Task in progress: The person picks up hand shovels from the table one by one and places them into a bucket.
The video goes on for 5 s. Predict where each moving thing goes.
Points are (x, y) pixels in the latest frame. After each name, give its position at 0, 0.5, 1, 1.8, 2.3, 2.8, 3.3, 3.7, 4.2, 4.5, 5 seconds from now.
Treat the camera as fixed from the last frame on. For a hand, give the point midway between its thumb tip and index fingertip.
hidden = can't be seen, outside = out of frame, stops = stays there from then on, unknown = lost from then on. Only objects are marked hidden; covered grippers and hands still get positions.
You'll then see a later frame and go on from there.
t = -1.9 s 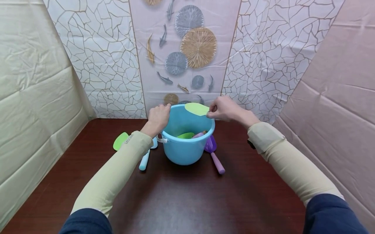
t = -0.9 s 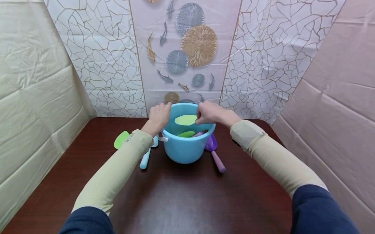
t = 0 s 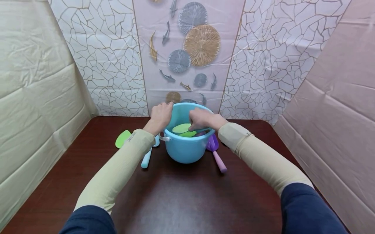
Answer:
pale green hand shovel: (187, 127) (185, 131) (184, 133) (183, 135) hidden hidden hidden hidden hidden hidden hidden
right hand: (197, 127) (195, 129) (193, 130) (191, 134) (191, 133) (192, 134) (192, 134) (192, 134) (193, 131) (195, 129) (202, 114)

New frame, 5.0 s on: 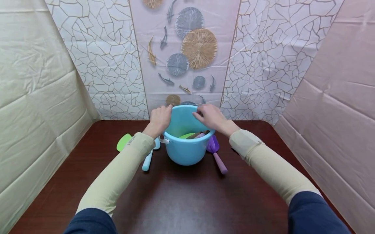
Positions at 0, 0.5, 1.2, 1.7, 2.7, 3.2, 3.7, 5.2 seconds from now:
purple shovel with pink handle: (215, 155) (215, 155) (215, 155) (215, 155) (216, 155) (220, 148) (224, 139) (226, 113)
right hand: (200, 116) (220, 111) (221, 141) (218, 152) (220, 157) (224, 149) (227, 140) (231, 115)

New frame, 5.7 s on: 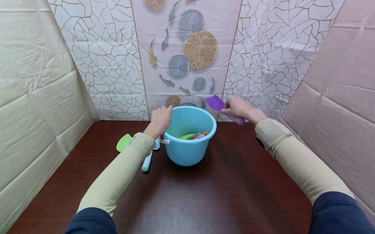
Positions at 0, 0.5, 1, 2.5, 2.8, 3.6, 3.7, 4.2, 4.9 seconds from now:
purple shovel with pink handle: (223, 110) (216, 109) (210, 113) (194, 127) (194, 128) (193, 130) (193, 130) (192, 131) (191, 133)
right hand: (229, 112) (222, 112) (215, 117) (200, 127) (200, 128) (198, 130) stops

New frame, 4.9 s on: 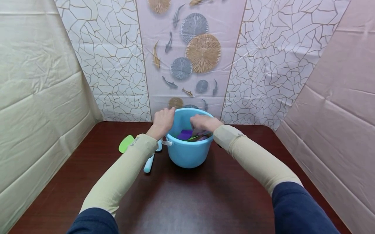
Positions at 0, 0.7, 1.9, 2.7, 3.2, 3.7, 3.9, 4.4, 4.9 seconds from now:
left hand: (176, 113) (177, 113) (177, 113) (177, 113) (176, 113) (177, 113) (170, 113) (138, 128) (133, 148)
right hand: (199, 132) (197, 134) (197, 133) (211, 109) (209, 114) stops

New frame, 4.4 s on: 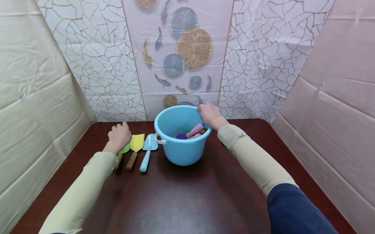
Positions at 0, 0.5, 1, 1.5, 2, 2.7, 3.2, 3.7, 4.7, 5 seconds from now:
bright green shovel with wooden handle: (124, 150) (124, 150) (122, 147) (121, 147) (120, 143) (121, 138) (120, 134) (120, 132) (121, 126) (121, 126)
left hand: (131, 127) (127, 148) (126, 156) (127, 156) (126, 152) (125, 147) (124, 143) (124, 141) (125, 135) (126, 135)

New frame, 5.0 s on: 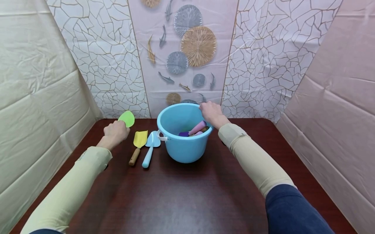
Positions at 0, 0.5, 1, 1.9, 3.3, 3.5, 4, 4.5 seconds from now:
bright green shovel with wooden handle: (125, 122) (126, 120) (127, 119) (128, 116) (136, 113) (137, 113) (140, 112) (142, 111)
left hand: (129, 131) (131, 129) (131, 128) (131, 125) (139, 123) (139, 122) (142, 121) (145, 120)

